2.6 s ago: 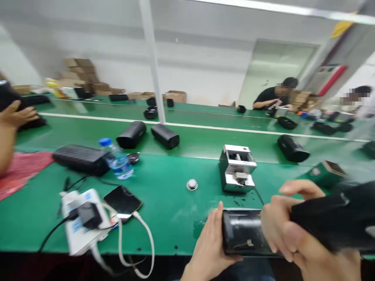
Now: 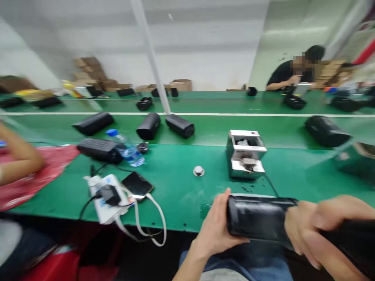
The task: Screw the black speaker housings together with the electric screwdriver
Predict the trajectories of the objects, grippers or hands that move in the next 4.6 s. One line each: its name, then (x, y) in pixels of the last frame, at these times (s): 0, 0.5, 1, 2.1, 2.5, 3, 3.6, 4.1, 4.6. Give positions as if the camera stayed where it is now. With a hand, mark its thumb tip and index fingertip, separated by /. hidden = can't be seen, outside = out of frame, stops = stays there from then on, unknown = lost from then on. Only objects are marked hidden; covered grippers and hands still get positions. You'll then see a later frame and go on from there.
black electric screwdriver: hidden hidden outside (318, 116) (313, 119) hidden outside (359, 119) (304, 110)
black speaker housing: (261, 219) (255, 213) (265, 216) (258, 215) stops
left hand: (247, 246)/(228, 189) (253, 254)/(232, 190) (233, 233)/(227, 190) (232, 229)/(223, 187) (232, 229)/(224, 187) (235, 225)/(223, 185) (232, 227)/(222, 186) (230, 230)/(222, 188) (230, 229)/(224, 188)

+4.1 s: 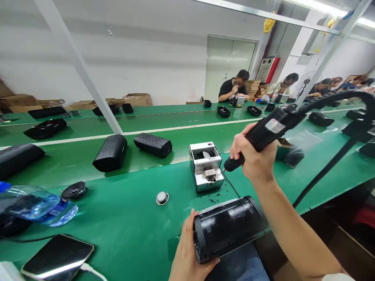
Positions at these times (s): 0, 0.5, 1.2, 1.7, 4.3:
black electric screwdriver: (264, 134) (235, 127) (240, 131) outside (262, 132)
left hand: (207, 257)/(192, 210) (206, 256)/(193, 210) (210, 252)/(191, 208) (210, 249)/(192, 209) unknown
right hand: (236, 134)/(245, 134) (213, 131)/(221, 131) (220, 138)/(226, 136) (325, 193)/(359, 185) (256, 123)/(269, 118)

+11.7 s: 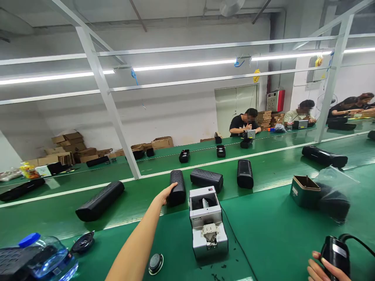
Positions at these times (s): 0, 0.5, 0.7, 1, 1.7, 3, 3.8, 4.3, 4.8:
black electric screwdriver: hidden hidden hidden outside outside (210, 184) (208, 188) (211, 185) (229, 175)
black speaker housing: (177, 187) (141, 216) (134, 256) outside outside outside outside outside outside
left hand: (178, 185)/(178, 189) (125, 226)/(138, 224) (109, 269)/(124, 265) outside/(186, 262) outside outside outside outside outside

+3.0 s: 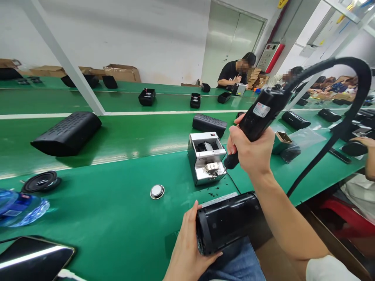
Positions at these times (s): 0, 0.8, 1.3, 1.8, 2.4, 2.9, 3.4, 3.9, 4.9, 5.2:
black electric screwdriver: (257, 121) (270, 123) (272, 120) (301, 110) (264, 119) (295, 136) (272, 157) (240, 176) (272, 120) (270, 120)
right hand: (226, 125)/(237, 124) (233, 126)/(241, 127) (235, 125)/(242, 125) (280, 100)/(292, 100) (233, 122)/(241, 123) (249, 137)/(263, 132) (213, 165)/(223, 158) (195, 189)/(205, 186) (236, 124)/(243, 126) (237, 123)/(244, 124)

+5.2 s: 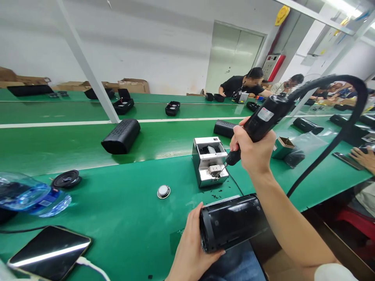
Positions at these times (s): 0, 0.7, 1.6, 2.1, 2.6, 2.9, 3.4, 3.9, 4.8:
black electric screwdriver: (261, 123) (250, 121) (293, 139) (269, 157) (270, 166) (271, 160) (259, 123) (259, 129) (295, 158)
right hand: (234, 126)/(240, 127) (227, 129)/(233, 125) (253, 143)/(267, 137) (235, 161)/(243, 157) (230, 171)/(238, 173) (239, 167)/(245, 160) (232, 128)/(239, 126) (236, 133)/(244, 129) (255, 163)/(266, 160)

